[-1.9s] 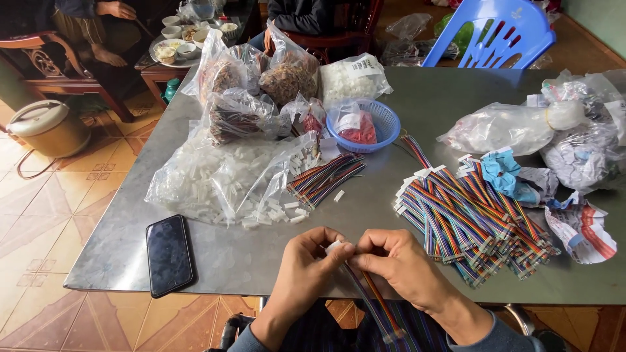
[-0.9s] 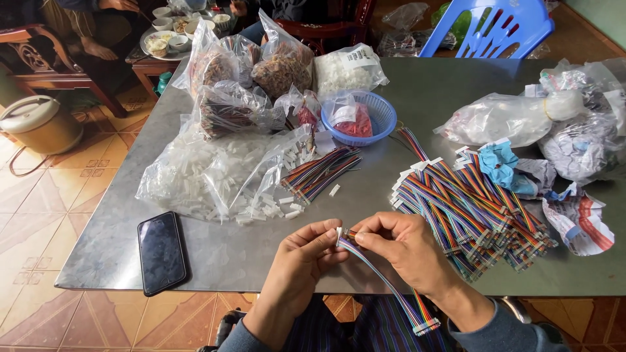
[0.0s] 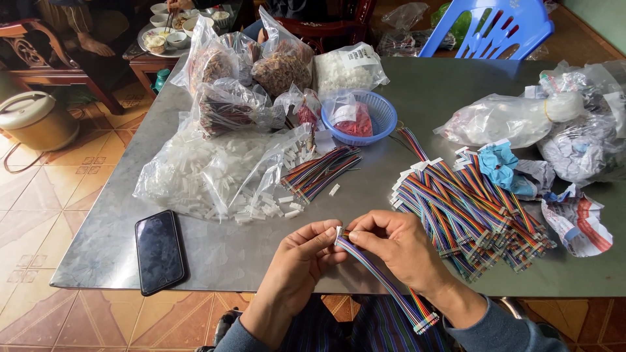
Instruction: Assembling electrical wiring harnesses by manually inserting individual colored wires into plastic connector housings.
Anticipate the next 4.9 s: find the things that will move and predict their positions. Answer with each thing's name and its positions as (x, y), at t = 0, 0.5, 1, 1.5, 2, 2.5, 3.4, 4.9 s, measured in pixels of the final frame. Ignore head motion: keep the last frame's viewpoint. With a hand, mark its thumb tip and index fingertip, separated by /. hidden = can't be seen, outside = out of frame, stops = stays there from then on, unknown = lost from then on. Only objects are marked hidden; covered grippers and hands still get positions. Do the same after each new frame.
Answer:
rainbow ribbon cable: (387, 275) (394, 275) (391, 267) (385, 263) (350, 247) (381, 268) (372, 282) hidden
left hand: (334, 231)/(339, 227) (341, 238)/(342, 228) (341, 237)/(342, 227) (340, 237)/(341, 227) (340, 237)/(342, 230) (344, 230)/(341, 248) (335, 225)/(331, 245) (334, 216)/(329, 211)
right hand: (351, 235)/(352, 244) (357, 234)/(360, 245) (354, 235)/(352, 242) (352, 234)/(355, 248) (345, 236)/(353, 249) (353, 252)/(357, 258) (369, 295)/(389, 303) (442, 262)/(435, 260)

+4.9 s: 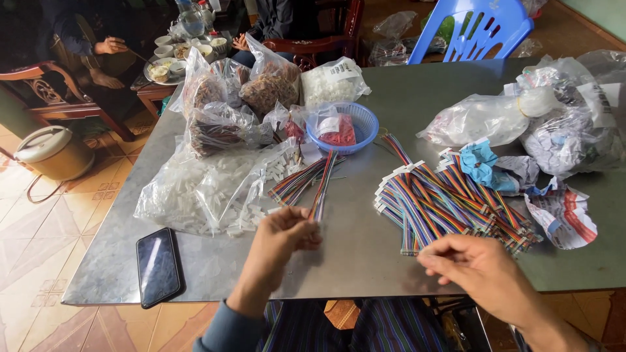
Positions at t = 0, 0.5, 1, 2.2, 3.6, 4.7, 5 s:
rainbow ribbon cable: (322, 191) (362, 220) (339, 210) (360, 223) (377, 308) (390, 278) (392, 281)
white plastic connector housing: (319, 199) (319, 199) (319, 199) (319, 199) (319, 199) (319, 199) (322, 211)
left hand: (317, 224)/(312, 220) (344, 266)/(341, 264) (336, 255)/(335, 260) (350, 268)/(349, 277) (349, 261)/(339, 272) (329, 210)/(314, 197) (327, 210)/(324, 211)
right hand: (423, 263)/(418, 262) (341, 238)/(353, 249) (336, 253)/(336, 256) (340, 253)/(343, 254) (345, 272)/(365, 280) (358, 248)/(366, 257) (358, 250)/(367, 260)

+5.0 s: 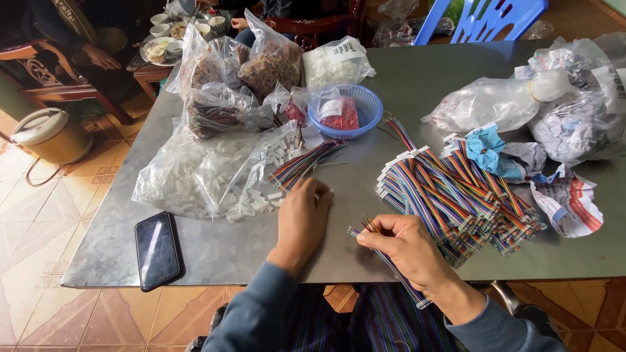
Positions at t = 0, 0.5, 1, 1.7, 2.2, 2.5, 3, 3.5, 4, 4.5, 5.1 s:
rainbow ribbon cable: (393, 268) (376, 248) (366, 245) (389, 259) (386, 257) (384, 258) (381, 257) (373, 248) (365, 243) (357, 240) (342, 238)
white plastic connector housing: (322, 197) (327, 222) (324, 222) (331, 227) (330, 227) (328, 225) (329, 224) (328, 225) (327, 226) stops
left hand: (328, 196)/(325, 197) (325, 222)/(330, 210) (322, 221)/(331, 213) (330, 234)/(333, 217) (327, 236)/(333, 219) (325, 234)/(331, 217) (325, 232)/(331, 216) (327, 233)/(331, 216) (324, 222)/(328, 238) (326, 221)/(328, 238) (320, 219)/(321, 237)
right hand: (359, 237)/(368, 247) (346, 228)/(347, 239) (335, 231)/(331, 237) (345, 237)/(350, 242) (336, 233)/(345, 243) (337, 242)/(346, 246) (340, 238)/(343, 240) (338, 238)/(338, 240) (334, 232)/(337, 239) (332, 233)/(331, 245) (326, 234)/(328, 248)

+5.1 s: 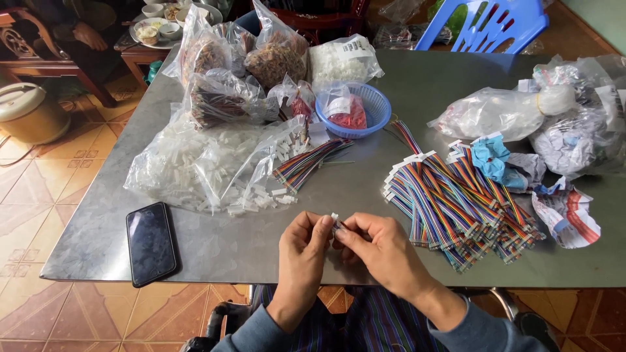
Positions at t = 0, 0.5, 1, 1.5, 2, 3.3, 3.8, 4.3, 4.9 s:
rainbow ribbon cable: (352, 238) (375, 220) (354, 204) (366, 218) (376, 264) (393, 265) (388, 267) (395, 268) (390, 269)
white plastic connector housing: (335, 221) (374, 167) (351, 154) (368, 163) (335, 217) (341, 224) stops
left hand: (330, 217)/(329, 235) (376, 261)/(364, 278) (361, 252)/(350, 265) (373, 267)/(369, 275) (345, 228)/(332, 210) (338, 224)/(343, 220) (331, 222)/(336, 215) (336, 226)/(342, 218) (338, 228)/(340, 218)
right hand: (336, 233)/(337, 247) (375, 181)/(366, 186) (352, 243)/(354, 247) (371, 199)/(370, 193) (355, 222)/(359, 227) (355, 225)/(353, 230) (348, 225)/(346, 234) (351, 227)/(353, 236) (351, 226)/(348, 234)

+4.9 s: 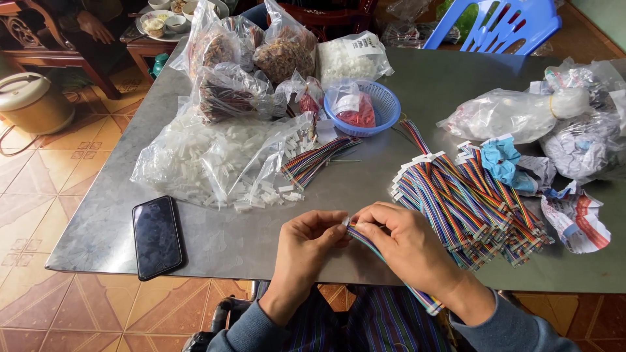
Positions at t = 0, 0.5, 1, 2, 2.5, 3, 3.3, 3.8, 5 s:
rainbow ribbon cable: (396, 269) (395, 262) (375, 249) (386, 259) (384, 269) (383, 270) (382, 276) (371, 268) (385, 269)
left hand: (345, 227)/(346, 217) (344, 226)/(347, 217) (346, 228)/(348, 220) (344, 214)/(344, 237) (344, 215)/(344, 239) (348, 215)/(341, 240) (327, 204)/(346, 228) (344, 216)/(337, 234) (307, 176)/(300, 169)
right hand: (358, 225)/(355, 233) (356, 225)/(359, 237) (354, 226)/(359, 240) (357, 230)/(360, 243) (358, 230)/(362, 248) (355, 236)/(358, 249) (355, 240)/(365, 256) (353, 249)/(363, 252) (362, 246)/(371, 256)

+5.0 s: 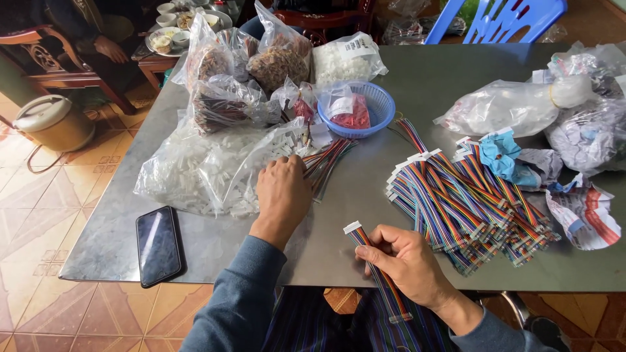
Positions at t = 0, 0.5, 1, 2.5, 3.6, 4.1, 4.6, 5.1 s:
rainbow ribbon cable: (328, 161) (331, 168) (350, 214) (352, 197) (368, 219) (372, 256) (376, 296) (384, 307)
left hand: (304, 181)/(298, 175) (318, 189)/(318, 174) (348, 229)/(346, 242) (348, 241)/(348, 253) (358, 264)/(354, 271) (364, 298)/(360, 307) (353, 251)/(349, 241) (348, 247)/(347, 258)
right hand: (357, 251)/(367, 261) (361, 247)/(362, 256) (357, 251)/(359, 254) (352, 243)/(346, 242) (350, 249)/(347, 248) (362, 232)/(363, 230) (351, 255)/(361, 265) (350, 262)/(369, 272)

